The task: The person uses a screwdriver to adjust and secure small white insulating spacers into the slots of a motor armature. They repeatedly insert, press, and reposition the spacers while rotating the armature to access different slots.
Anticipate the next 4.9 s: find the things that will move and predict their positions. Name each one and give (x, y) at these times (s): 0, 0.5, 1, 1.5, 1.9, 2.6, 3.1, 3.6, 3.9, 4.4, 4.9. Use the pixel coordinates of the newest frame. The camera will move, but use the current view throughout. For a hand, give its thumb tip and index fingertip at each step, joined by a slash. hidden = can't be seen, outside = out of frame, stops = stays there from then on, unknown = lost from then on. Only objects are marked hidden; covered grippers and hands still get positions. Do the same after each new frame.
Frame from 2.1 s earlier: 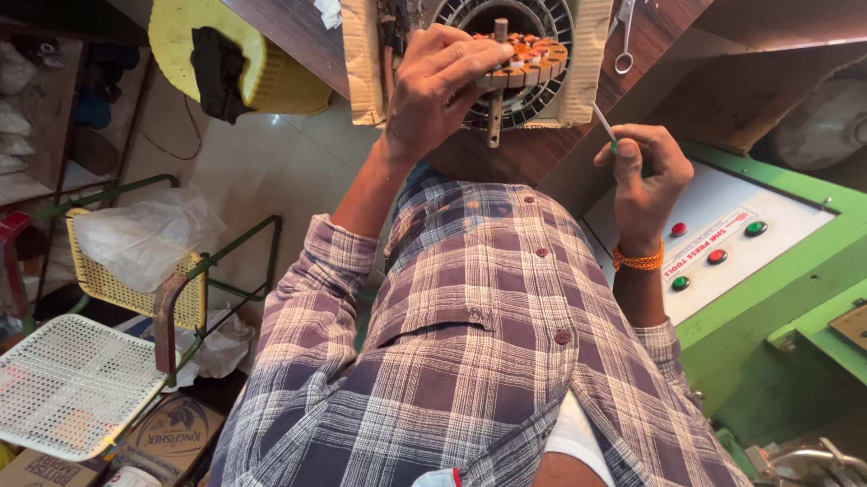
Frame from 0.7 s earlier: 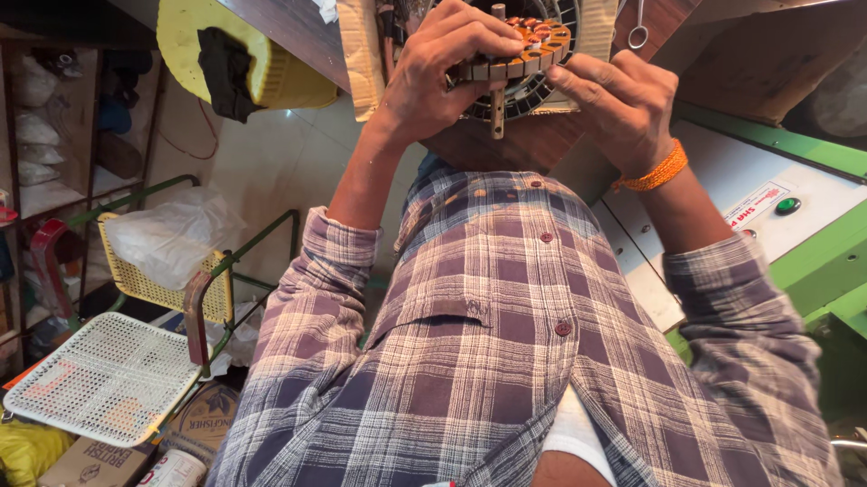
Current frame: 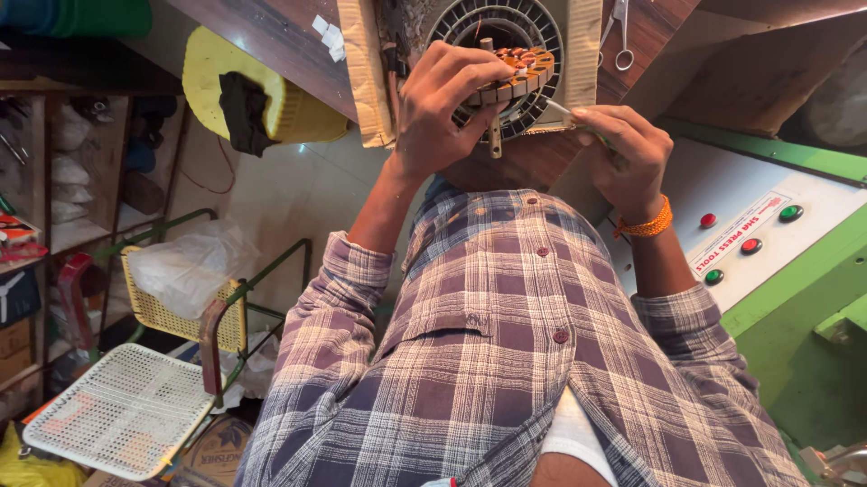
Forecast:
copper-wound motor armature with shaft: (494, 80) (494, 78) (497, 79) (498, 82) (492, 78) (501, 82) (493, 75) (491, 47) (494, 46) (485, 34) (486, 49)
green-handled screwdriver with bare steel shaft: (580, 120) (622, 109) (637, 113) (630, 117) (645, 110) (678, 90) (662, 74) (669, 83) (664, 49) (634, 33) (590, 29)
left hand: (500, 104)/(504, 71) (502, 109)/(492, 61) (495, 94)/(502, 63) (499, 104)/(502, 76) (499, 114)/(486, 46) (479, 95)/(473, 63) (490, 104)/(494, 52) (498, 72)/(489, 29) (504, 72)/(502, 22) (481, 52)/outside (487, 73)/(487, 19)
right hand: (585, 127)/(579, 111) (629, 112)/(622, 101) (653, 101)/(636, 105) (641, 102)/(627, 106) (661, 95)/(642, 101) (696, 78)/(690, 66) (640, 134)/(686, 51) (656, 98)/(671, 63) (637, 47)/(689, 4) (613, 33)/outside (556, 28)/outside

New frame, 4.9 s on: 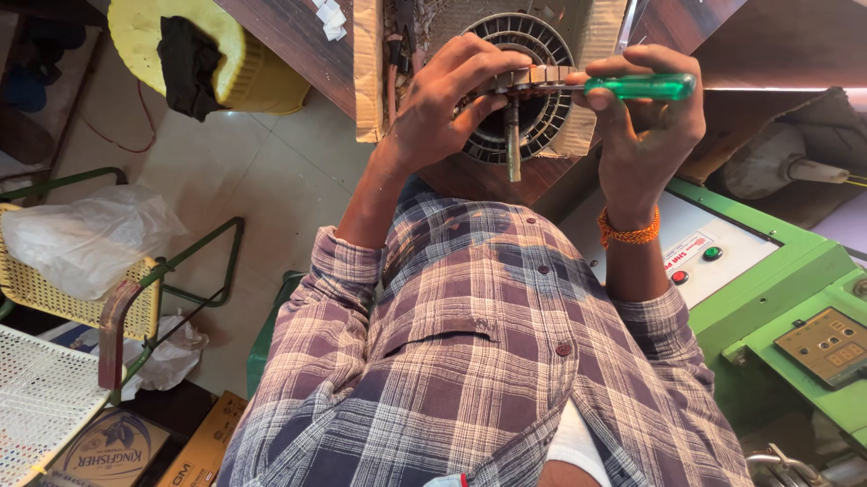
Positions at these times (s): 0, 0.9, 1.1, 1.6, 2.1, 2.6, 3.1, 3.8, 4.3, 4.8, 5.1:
copper-wound motor armature with shaft: (515, 80) (516, 103) (516, 115) (519, 113) (518, 115) (518, 115) (515, 110) (506, 108) (510, 106) (509, 90) (509, 75)
green-handled screwdriver with bare steel shaft: (616, 87) (587, 139) (612, 176) (622, 131) (610, 128) (610, 126) (629, 162) (569, 179) (619, 168) (668, 96) (622, 94)
left hand: (507, 100)/(527, 55) (538, 115)/(540, 84) (534, 142)/(545, 100) (538, 140)/(546, 88) (542, 145)/(549, 107) (514, 137)/(519, 86) (511, 123)/(527, 92) (512, 127)/(520, 100) (491, 120)/(497, 80) (506, 107)/(508, 73) (512, 91)/(517, 37)
right hand: (588, 79)/(634, 48) (562, 128)/(583, 118) (590, 161)/(619, 152) (606, 129)/(634, 108) (593, 123)/(615, 108) (587, 121)/(602, 103) (616, 160)/(635, 139) (546, 166)/(566, 155) (613, 168)/(629, 147) (660, 81)/(654, 85) (607, 82)/(604, 91)

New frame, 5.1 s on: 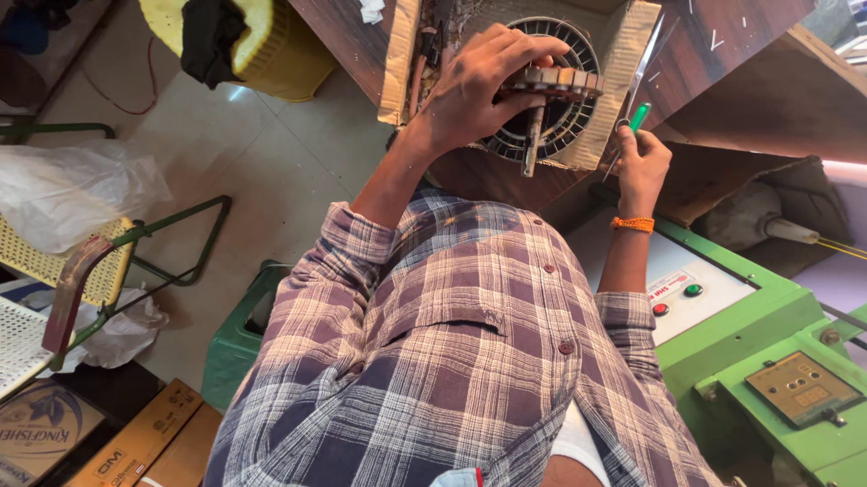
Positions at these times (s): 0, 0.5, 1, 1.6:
copper-wound motor armature with shaft: (545, 84) (529, 58) (568, 30) (531, 79)
left hand: (544, 100)/(561, 48) (526, 64)/(525, 28) (548, 84)/(581, 72) (520, 120)/(546, 114)
right hand: (621, 114)/(616, 122) (678, 117)/(669, 108) (670, 148)/(658, 144) (646, 183)/(637, 176)

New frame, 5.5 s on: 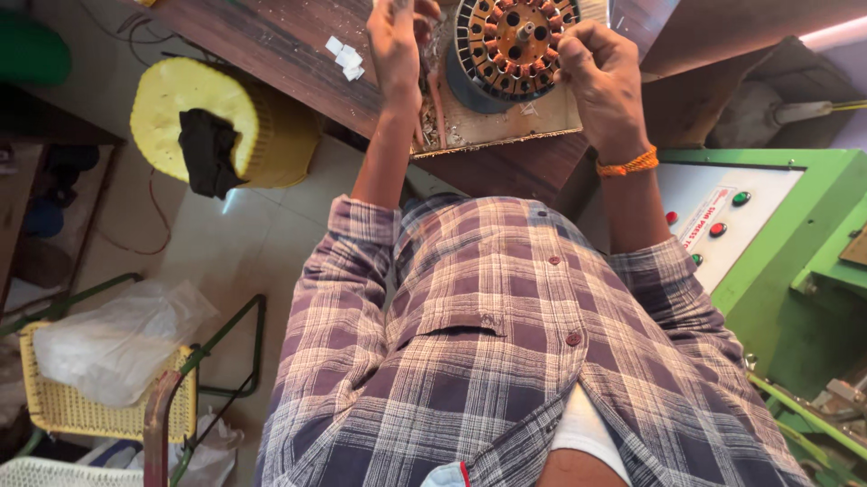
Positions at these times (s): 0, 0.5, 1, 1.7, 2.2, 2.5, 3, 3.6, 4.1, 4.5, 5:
copper-wound motor armature with shaft: (520, 38) (520, 38) (520, 38) (520, 38) (520, 38) (520, 49) (572, 7) (509, 38) (501, 39) (495, 36) (495, 36)
right hand: (567, 42)/(560, 50) (528, 58)/(535, 33) (517, 46)/(520, 45) (520, 82)/(529, 83) (611, 53)/(610, 49) (526, 65)/(520, 49) (571, 26)/(575, 10) (553, 64)/(546, 38) (553, 54)/(527, 61) (488, 98)/(488, 89) (492, 100)/(494, 93)

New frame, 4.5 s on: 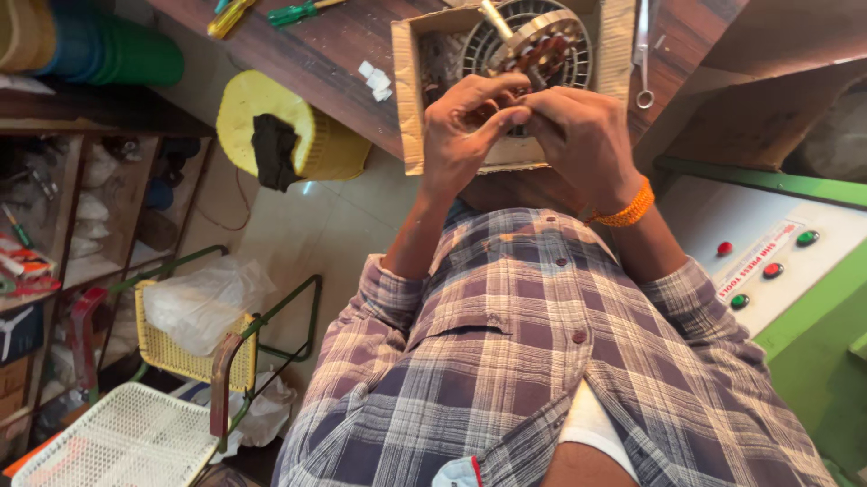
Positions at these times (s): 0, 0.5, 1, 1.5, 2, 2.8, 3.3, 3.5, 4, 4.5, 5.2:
left hand: (524, 115)/(519, 79) (526, 114)/(525, 90) (500, 96)/(501, 107) (494, 84)/(492, 61) (450, 10)/(475, 19) (471, 23)/(485, 31) (493, 22)/(510, 23) (526, 22)/(535, 31) (496, 3)/(483, 11) (496, 9)/(476, 7) (533, 98)/(535, 87)
right hand: (523, 111)/(523, 103) (527, 113)/(530, 106) (533, 106)/(540, 102) (611, 89)/(604, 100) (570, 88)/(570, 100) (563, 88)/(562, 95) (549, 75)/(546, 78) (539, 72)/(538, 75) (569, 77)/(571, 81) (553, 119)/(559, 109) (565, 105)/(565, 100)

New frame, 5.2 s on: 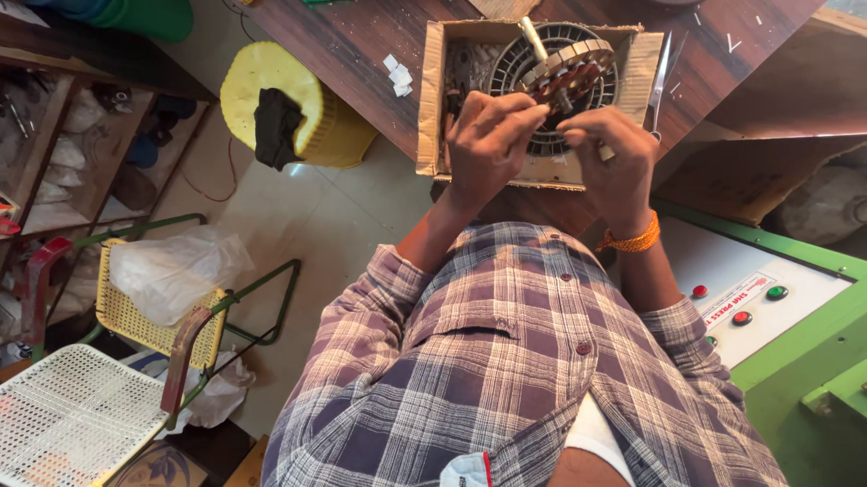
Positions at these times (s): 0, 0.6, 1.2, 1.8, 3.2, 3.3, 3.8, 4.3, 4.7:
left hand: (538, 118)/(541, 108) (513, 119)/(521, 115) (509, 105)/(516, 99) (516, 106)/(524, 102) (470, 41)/(484, 55) (469, 43)/(482, 56) (471, 42)/(485, 55) (477, 42)/(488, 56) (491, 43)/(502, 55)
right hand: (566, 130)/(567, 126) (534, 105)/(546, 91) (543, 108)/(552, 102) (552, 120)/(549, 104) (556, 114)/(564, 112) (555, 114)/(564, 113) (557, 109)/(565, 108) (554, 105)/(564, 104) (552, 100)/(559, 98)

